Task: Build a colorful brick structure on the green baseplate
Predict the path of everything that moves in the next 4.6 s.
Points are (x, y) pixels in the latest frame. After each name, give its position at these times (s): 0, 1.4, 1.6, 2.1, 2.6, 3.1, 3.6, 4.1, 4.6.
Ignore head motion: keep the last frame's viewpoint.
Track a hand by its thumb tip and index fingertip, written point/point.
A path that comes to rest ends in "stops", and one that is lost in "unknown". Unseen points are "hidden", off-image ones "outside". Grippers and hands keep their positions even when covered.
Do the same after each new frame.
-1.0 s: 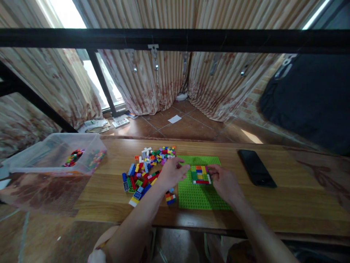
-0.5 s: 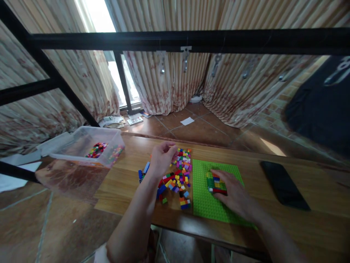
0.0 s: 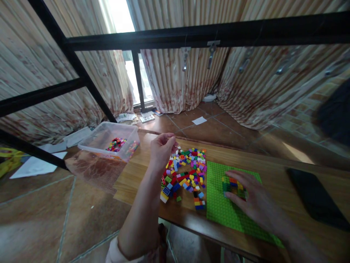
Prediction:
blue rectangular brick: hidden (204, 174) (234, 180) (233, 184) (233, 187) (234, 185) (233, 185) (236, 188) (235, 188)
left hand: (176, 138)/(175, 137) (188, 142)/(185, 141) (209, 161)/(210, 160) (225, 185)/(230, 184) stops
right hand: (228, 191)/(225, 175) (207, 178)/(203, 173) (237, 183)/(235, 180) (233, 191)/(237, 193) (238, 191)/(237, 193) (234, 190)/(234, 193) (232, 191)/(234, 194) (243, 187)/(239, 188) (236, 187)/(239, 188)

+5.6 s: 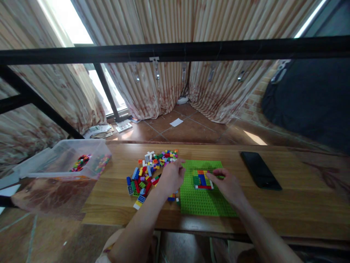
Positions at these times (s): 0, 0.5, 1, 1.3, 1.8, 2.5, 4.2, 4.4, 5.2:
left hand: (182, 170)/(186, 163) (148, 151)/(149, 147) (135, 147)/(136, 144) (136, 150)/(138, 147) (131, 171)/(136, 168) (134, 166)/(138, 166) (152, 176)/(150, 170) (148, 175)/(150, 170) (167, 174)/(166, 175)
right hand: (208, 173)/(212, 174) (195, 178)/(194, 179) (171, 202)/(166, 206) (168, 205)/(163, 209) (170, 207)/(166, 211) (172, 207)/(168, 212) (174, 207)/(169, 211) (175, 205)/(170, 209) (176, 205)/(170, 208)

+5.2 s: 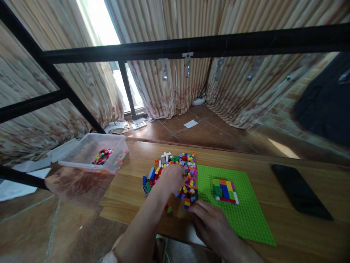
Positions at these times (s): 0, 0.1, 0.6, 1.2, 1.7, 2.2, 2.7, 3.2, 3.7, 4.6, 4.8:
small green brick: hidden hidden hidden (214, 187) (238, 182) (227, 185) (223, 187) (194, 196) hidden hidden hidden
small yellow brick: hidden hidden hidden hidden hidden hidden hidden hidden (193, 191) (222, 181) (250, 174)
small red brick: hidden hidden hidden hidden hidden hidden hidden hidden hidden (210, 184) (194, 175)
left hand: (185, 178)/(183, 179) (185, 177)/(183, 179) (195, 176)/(197, 177) (215, 189)/(213, 191) (181, 172)/(184, 175) (180, 174)/(183, 175) (182, 167)/(183, 170) (182, 180)/(187, 181) (189, 183)/(189, 185) (208, 186)/(211, 189) (196, 180)/(194, 182)
right hand: (194, 214)/(188, 217) (194, 213)/(189, 217) (204, 199)/(200, 196) (212, 190)/(208, 186) (239, 184)/(235, 179) (227, 191)/(222, 187) (226, 190)/(220, 183) (198, 200)/(193, 196) (198, 195)/(194, 191) (226, 182)/(224, 179) (248, 175)/(247, 169)

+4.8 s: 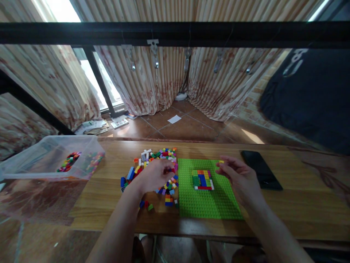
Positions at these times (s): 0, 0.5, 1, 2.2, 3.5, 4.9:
small yellow brick: (221, 162) (206, 173) (199, 178) (200, 180) hidden (200, 179)
small red brick: (172, 170) (163, 171) stops
left hand: (174, 174)/(173, 177) (162, 175)/(163, 176) stops
right hand: (219, 164)/(219, 158) (207, 175)/(203, 173) (201, 179)/(198, 176) (200, 183)/(198, 180) (200, 180)/(198, 178) (205, 180)/(201, 178)

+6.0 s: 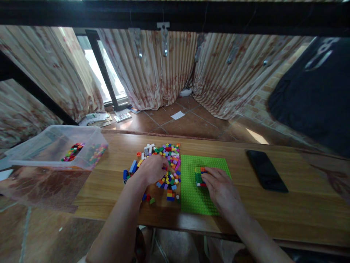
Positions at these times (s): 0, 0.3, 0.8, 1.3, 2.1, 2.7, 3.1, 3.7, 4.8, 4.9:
left hand: (163, 171)/(169, 170) (165, 171)/(171, 171) (172, 170)/(173, 173) (171, 173)/(174, 175) (181, 175)/(174, 173) (175, 171)/(178, 174) (174, 174)/(179, 177) (178, 174)/(181, 177) (200, 177)/(204, 172) (200, 177)/(204, 171)
right hand: (204, 178)/(200, 180) (204, 177)/(200, 179) (223, 166)/(217, 165) (211, 171)/(206, 169) (213, 166)/(210, 164) (203, 174)/(198, 172) (204, 175)/(199, 172) (216, 169)/(211, 167) (205, 178)/(200, 176) (205, 178)/(199, 175)

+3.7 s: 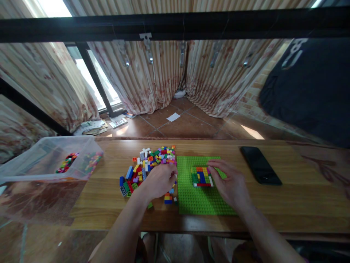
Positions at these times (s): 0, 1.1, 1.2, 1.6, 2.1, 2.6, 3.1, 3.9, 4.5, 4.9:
left hand: (174, 176)/(178, 179) (196, 178)/(199, 172) (196, 178)/(199, 172) (188, 175)/(192, 172) (189, 180)/(193, 176) (193, 179)/(193, 179) (195, 179)/(192, 176) (194, 179)/(193, 176) (194, 180)/(193, 177) (181, 167)/(184, 168)
right hand: (210, 168)/(206, 167) (201, 178)/(196, 177) (201, 179)/(194, 176) (204, 178)/(200, 178) (201, 180)/(198, 181) (202, 180)/(199, 183) (202, 180)/(198, 185) (202, 177)/(202, 177) (201, 175)/(201, 180) (206, 168)/(206, 171)

